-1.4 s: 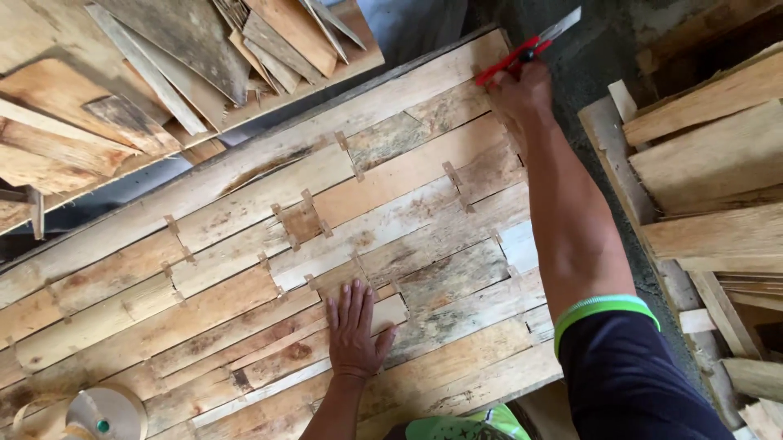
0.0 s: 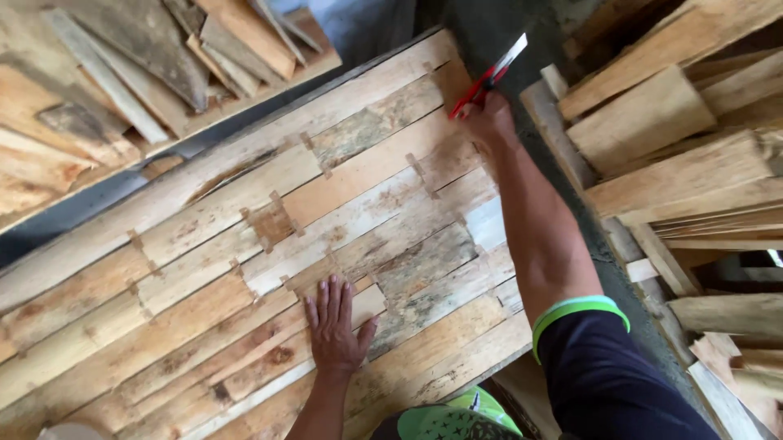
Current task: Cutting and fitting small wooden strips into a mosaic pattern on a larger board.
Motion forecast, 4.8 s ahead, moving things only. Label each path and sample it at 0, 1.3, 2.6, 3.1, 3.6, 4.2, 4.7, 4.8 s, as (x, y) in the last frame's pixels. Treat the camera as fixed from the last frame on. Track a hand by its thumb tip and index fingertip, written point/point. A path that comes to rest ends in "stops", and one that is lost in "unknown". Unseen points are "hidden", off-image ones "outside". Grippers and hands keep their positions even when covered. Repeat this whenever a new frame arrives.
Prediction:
red utility knife: (487, 81) (465, 181) (439, 171) (437, 173) (467, 241) (541, 329) (522, 328) (514, 321)
left hand: (376, 318)/(346, 283) (359, 321)/(326, 282) (361, 321)/(327, 283) (358, 323)/(327, 286) (357, 320)/(324, 284) (352, 319)/(318, 283) stops
right hand: (471, 104)/(472, 91) (456, 172)/(465, 159) (425, 168)/(450, 146) (426, 171)/(448, 147) (463, 233)/(479, 219) (538, 307)/(550, 307) (507, 310)/(514, 300) (494, 306)/(500, 295)

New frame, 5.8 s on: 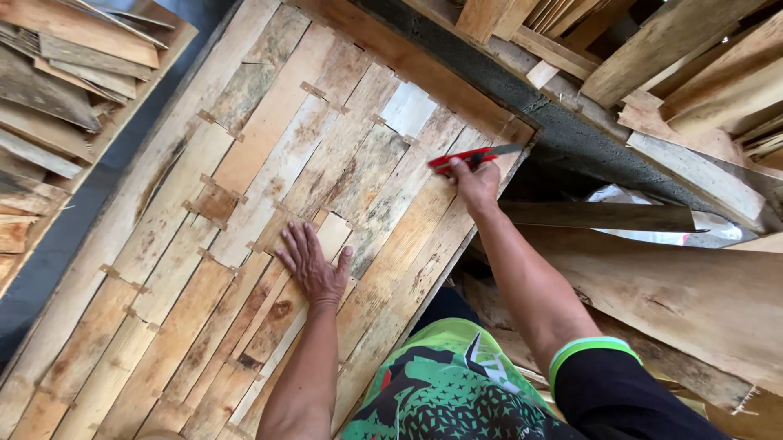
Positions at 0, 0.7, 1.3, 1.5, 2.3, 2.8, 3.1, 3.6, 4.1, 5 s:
red utility knife: (473, 156) (469, 152) (472, 152) (475, 156) (490, 166) (500, 170) (494, 166) (490, 162) (483, 156) (448, 122)
left hand: (350, 244)/(302, 220) (384, 314)/(333, 290) (414, 298)/(388, 261) (416, 294)/(390, 259) (405, 292)/(391, 255) (406, 290)/(392, 252) (407, 276)/(395, 253) (409, 275)/(395, 252) (407, 297)/(390, 256) (394, 325)/(374, 284)
right hand: (454, 157)/(451, 160) (452, 162)/(452, 159) (454, 163)/(457, 161) (459, 160)/(463, 159) (472, 176)/(475, 176) (483, 174)/(488, 172) (474, 174)/(476, 174) (471, 169)/(476, 168) (464, 164)/(467, 163) (431, 131)/(439, 125)

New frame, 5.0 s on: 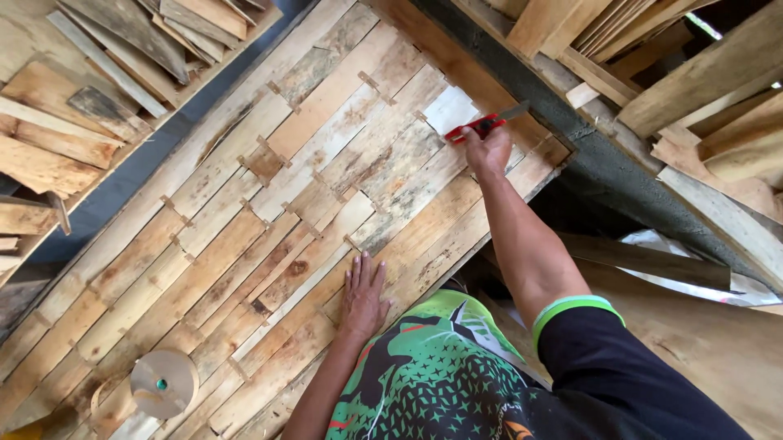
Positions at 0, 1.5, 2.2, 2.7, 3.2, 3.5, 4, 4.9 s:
red utility knife: (483, 123) (461, 99) (452, 88) (435, 82) (418, 66) (407, 54) (415, 89) (410, 172)
left hand: (391, 303)/(381, 261) (399, 303)/(387, 259) (398, 299)/(390, 258) (397, 298)/(389, 259) (395, 292)/(391, 259) (397, 292)/(391, 260) (401, 273)/(391, 257) (382, 233)/(363, 202)
right hand: (465, 129)/(474, 125) (444, 110)/(451, 107) (434, 99)/(444, 98) (420, 93)/(427, 91) (402, 76)/(413, 70) (393, 67)/(401, 63) (405, 98)/(401, 95) (393, 182)/(395, 179)

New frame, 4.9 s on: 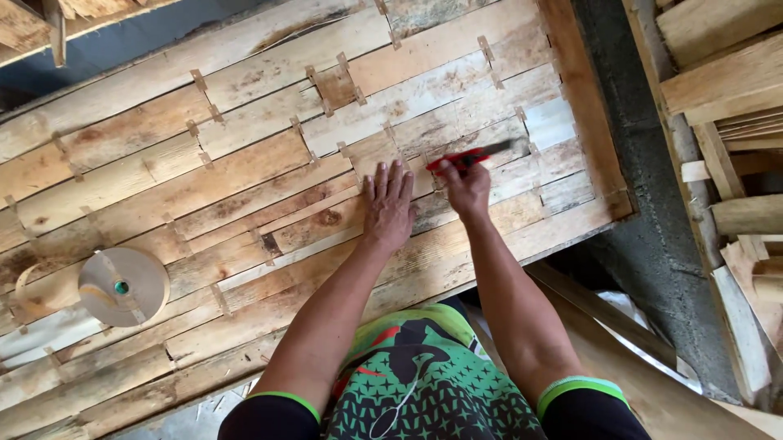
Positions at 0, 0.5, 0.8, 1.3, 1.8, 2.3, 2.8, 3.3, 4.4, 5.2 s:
red utility knife: (469, 156) (489, 176) (513, 184) (477, 170) (487, 159) (488, 167) (495, 178) (475, 169) (535, 181) (593, 193)
left hand: (417, 207)/(409, 169) (406, 211)/(411, 182) (433, 223)/(427, 185) (441, 227)/(425, 182) (431, 240)/(412, 191) (422, 251)/(411, 193) (421, 252)/(410, 194) (423, 253)/(408, 194) (422, 245)/(411, 195) (414, 234)/(408, 195)
right hand: (448, 161)/(449, 158) (478, 195)/(477, 188) (494, 187)/(489, 179) (457, 176)/(459, 175) (463, 168)/(467, 169) (463, 173)/(463, 173) (471, 178)/(475, 176) (453, 179)/(460, 177) (509, 181)/(510, 182) (562, 186)/(570, 187)

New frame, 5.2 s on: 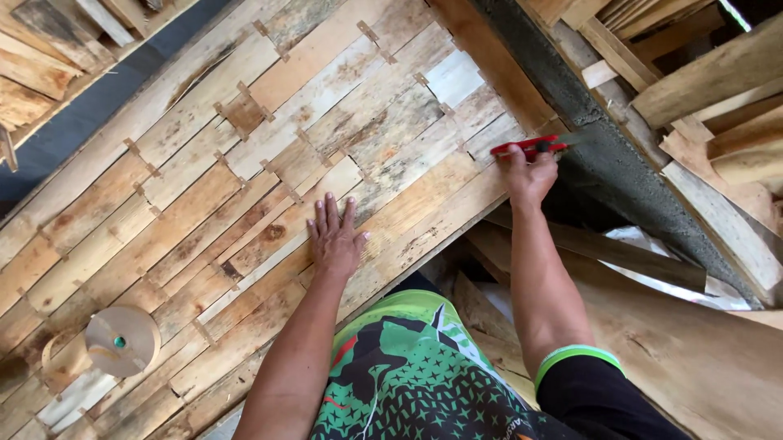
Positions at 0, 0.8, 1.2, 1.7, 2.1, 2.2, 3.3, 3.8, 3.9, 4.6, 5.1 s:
red utility knife: (537, 145) (524, 155) (517, 155) (516, 145) (499, 135) (509, 127) (443, 203) (439, 222) (441, 222) (398, 252) (374, 260)
left hand: (367, 234)/(352, 198) (369, 233)/(352, 197) (369, 233)/(353, 197) (368, 233)/(350, 197) (369, 236)/(352, 200) (369, 237)/(352, 200) (367, 274)/(351, 235) (356, 311)/(354, 273) (354, 311)/(351, 273) (343, 316)/(340, 277) (331, 322)/(329, 290)
right hand: (503, 147)/(513, 146) (495, 161)/(499, 162) (493, 162)/(500, 161) (496, 156)/(501, 154) (481, 144)/(487, 142) (481, 138)/(485, 136) (412, 215)/(418, 214) (417, 228)/(422, 226) (419, 228)/(426, 226) (377, 259)/(383, 258) (351, 275)/(360, 270)

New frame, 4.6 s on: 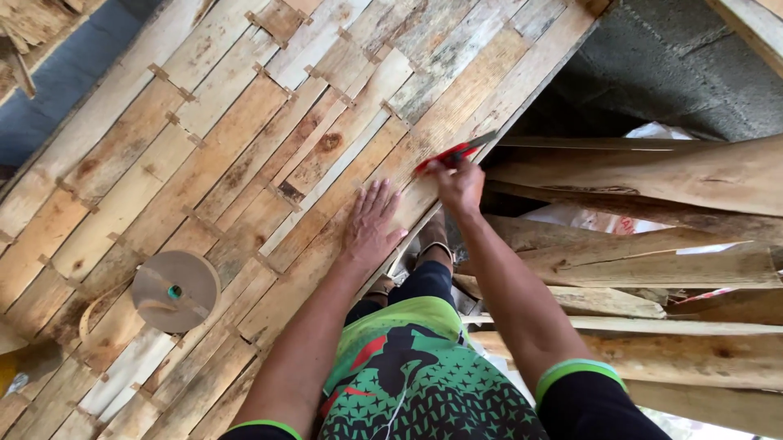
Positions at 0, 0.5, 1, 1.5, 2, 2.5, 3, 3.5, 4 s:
red utility knife: (454, 153) (431, 164) (464, 164) (456, 201) (448, 184) (463, 156) (457, 161) (395, 142) (389, 130)
left hand: (403, 229)/(395, 189) (392, 235)/(386, 202) (401, 229)/(397, 196) (404, 229)/(399, 195) (404, 228)/(400, 194) (402, 228)/(399, 194) (402, 228)/(397, 193) (410, 238)/(392, 192) (414, 246)/(396, 195)
right hand: (433, 164)/(437, 164) (409, 183)/(415, 179) (444, 176)/(446, 175) (466, 210)/(469, 202) (472, 181)/(458, 173) (486, 152)/(480, 149) (476, 160)/(479, 165) (383, 155)/(384, 149) (380, 144)/(383, 141)

